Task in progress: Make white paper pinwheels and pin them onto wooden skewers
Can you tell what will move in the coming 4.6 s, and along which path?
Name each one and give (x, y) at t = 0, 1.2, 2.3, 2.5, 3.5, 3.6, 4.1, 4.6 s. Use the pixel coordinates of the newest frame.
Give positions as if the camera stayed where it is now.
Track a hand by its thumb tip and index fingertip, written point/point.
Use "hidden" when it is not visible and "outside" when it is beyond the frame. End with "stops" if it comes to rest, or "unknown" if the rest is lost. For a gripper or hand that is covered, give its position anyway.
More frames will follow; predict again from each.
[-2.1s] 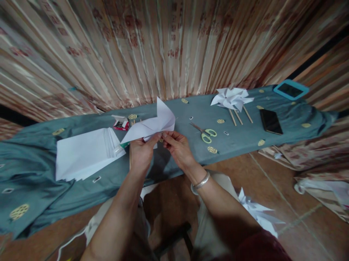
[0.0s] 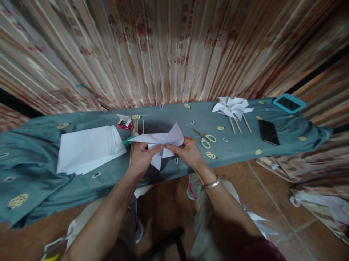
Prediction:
white paper pinwheel: (161, 141) (162, 141) (162, 142) (162, 143) (163, 143) (164, 143) (180, 133) (179, 134)
left hand: (167, 146)/(163, 141) (164, 145)/(161, 143) (163, 146)/(161, 149) (164, 146)/(161, 149) (164, 147)/(163, 146) (164, 147)/(163, 145) (136, 142)/(135, 133) (124, 143)/(122, 133)
right hand: (166, 146)/(165, 143) (165, 146)/(164, 145) (165, 147)/(165, 146) (165, 146)/(166, 147) (164, 148)/(164, 146) (164, 148)/(164, 146) (179, 138)/(182, 133) (178, 139)/(180, 134)

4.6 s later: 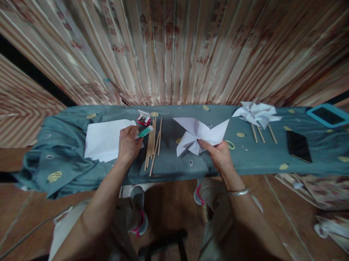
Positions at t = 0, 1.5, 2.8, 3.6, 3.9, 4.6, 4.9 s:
white paper pinwheel: (198, 136) (190, 162) (190, 159) (189, 143) (186, 143) (184, 144) (187, 143)
wooden skewer: hidden (186, 143) (191, 149) hidden hidden hidden hidden
left hand: (142, 138)/(141, 127) (189, 150)/(185, 145) (185, 153)/(188, 154) (185, 156)/(182, 153) (184, 156)/(181, 153) (181, 156)/(178, 156) (184, 158)/(180, 154)
right hand: (197, 140)/(199, 135) (202, 158)/(197, 151) (204, 157)/(203, 150) (190, 146)/(190, 144) (187, 147)/(187, 145) (184, 148)/(185, 146) (188, 147)/(187, 144)

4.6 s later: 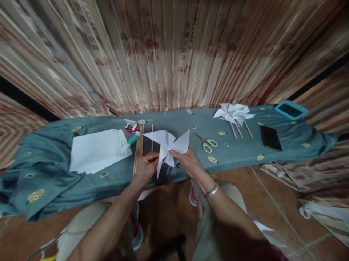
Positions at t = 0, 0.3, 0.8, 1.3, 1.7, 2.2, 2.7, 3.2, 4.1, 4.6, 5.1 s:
white paper pinwheel: (168, 148) (171, 146) (165, 153) (162, 154) (157, 155) (164, 159) (163, 159) (165, 158) (164, 174) (165, 176) (165, 177)
wooden skewer: hidden hidden (156, 194) (157, 197) (160, 196) (171, 191) (169, 192) (169, 191) (163, 160) (168, 161) (168, 161)
left hand: (167, 159)/(164, 159) (169, 160)/(166, 158) (165, 172)/(167, 173) (165, 175)/(167, 173) (164, 177)/(166, 175) (175, 175)/(174, 174) (174, 176)/(174, 177) (175, 176)/(174, 177) (162, 177)/(159, 180) (160, 179)/(155, 193) (160, 185)/(154, 193)
right hand: (169, 151)/(170, 149) (172, 150)/(172, 147) (166, 156)/(168, 154) (163, 156)/(165, 155) (157, 158)/(162, 155) (168, 160)/(170, 158) (167, 161)/(171, 157) (169, 160)/(173, 155) (174, 174)/(164, 171) (179, 171)/(166, 164) (176, 171)/(169, 164)

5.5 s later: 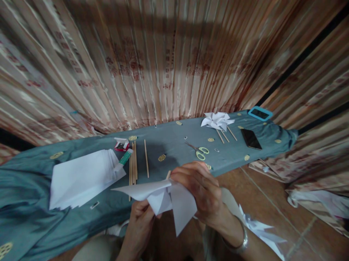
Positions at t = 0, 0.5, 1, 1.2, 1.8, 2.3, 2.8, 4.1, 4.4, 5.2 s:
white paper pinwheel: (166, 196) (166, 166) (165, 177) (164, 176) (164, 176) (165, 176) (166, 176) (163, 175) (163, 175) (157, 162)
wooden skewer: (167, 176) (168, 196) (169, 213) (170, 213) (172, 212) (171, 211) (170, 211) (169, 211) (169, 211) (161, 197)
left hand: (165, 206)/(157, 217) (166, 194)/(167, 197) (174, 198)/(168, 200) (174, 197)/(169, 198) (175, 193)/(171, 198) (173, 193)/(171, 198) (172, 193)/(173, 197) (170, 194)/(170, 201) (171, 194)/(170, 201) (164, 180)/(166, 186)
right hand: (177, 186)/(170, 180) (167, 170)/(170, 173) (168, 177)/(171, 176) (167, 177)/(171, 175) (168, 177)/(171, 174) (168, 177)/(171, 175) (169, 176)/(170, 174) (168, 177)/(172, 176) (168, 177)/(172, 175) (162, 163)/(160, 143)

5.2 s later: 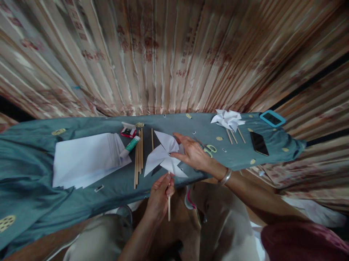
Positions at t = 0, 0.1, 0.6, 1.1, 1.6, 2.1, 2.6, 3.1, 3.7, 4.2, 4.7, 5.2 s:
white paper pinwheel: (166, 154) (165, 153) (167, 141) (152, 130) (157, 126) (162, 124) (156, 125) (152, 126) (152, 126) (146, 130) (150, 126) (146, 127)
wooden skewer: (169, 190) (168, 187) (168, 176) (159, 159) (161, 155) (164, 150) (161, 151) (159, 156) (160, 154) (156, 155) (159, 151) (157, 155)
left hand: (174, 175)/(173, 180) (173, 171)/(174, 174) (174, 161)/(173, 162) (161, 146)/(159, 147) (162, 147)/(161, 145) (163, 150)/(158, 147) (157, 147)/(156, 151) (164, 150)/(161, 152) (146, 142)/(145, 144) (157, 146)/(152, 148) (140, 143)/(142, 147) (159, 149)/(155, 150)
right hand: (171, 155)/(171, 135) (170, 152)/(171, 132) (178, 137)/(180, 124) (160, 165)/(161, 168) (157, 168)/(158, 172) (161, 163)/(162, 168) (160, 164)/(161, 168) (159, 167)/(160, 171) (159, 166)/(161, 170) (157, 169)/(158, 173) (162, 164)/(163, 169) (159, 168)/(159, 172)

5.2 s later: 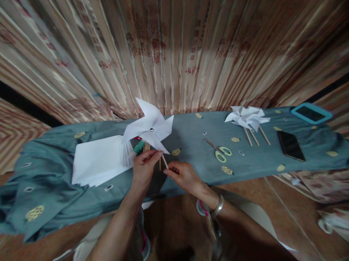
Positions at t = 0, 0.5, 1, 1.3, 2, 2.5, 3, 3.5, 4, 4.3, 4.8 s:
white paper pinwheel: (152, 129) (158, 125) (156, 129) (157, 129) (194, 110) (238, 109) (238, 114) (233, 117) stops
wooden skewer: (163, 157) (168, 153) (167, 154) (165, 153) (197, 138) (242, 129) (242, 131) (240, 137) stops
left hand: (163, 151)/(160, 152) (139, 144)/(142, 147) (139, 144)/(134, 143) (159, 151)/(155, 150) (183, 161)/(181, 161) (180, 162)/(178, 162) (180, 163)/(177, 162) (160, 158)/(161, 157) (120, 157)/(122, 153) (117, 170)/(116, 162) (107, 170)/(112, 167)
right hand: (164, 171)/(165, 174) (170, 167)/(171, 171) (169, 170)/(171, 175) (167, 170)/(169, 175) (193, 149)/(193, 155) (237, 139)/(239, 144) (238, 139)/(243, 143) (241, 139)/(247, 140) (163, 153)/(160, 153) (160, 151)/(157, 150) (159, 146)/(156, 146)

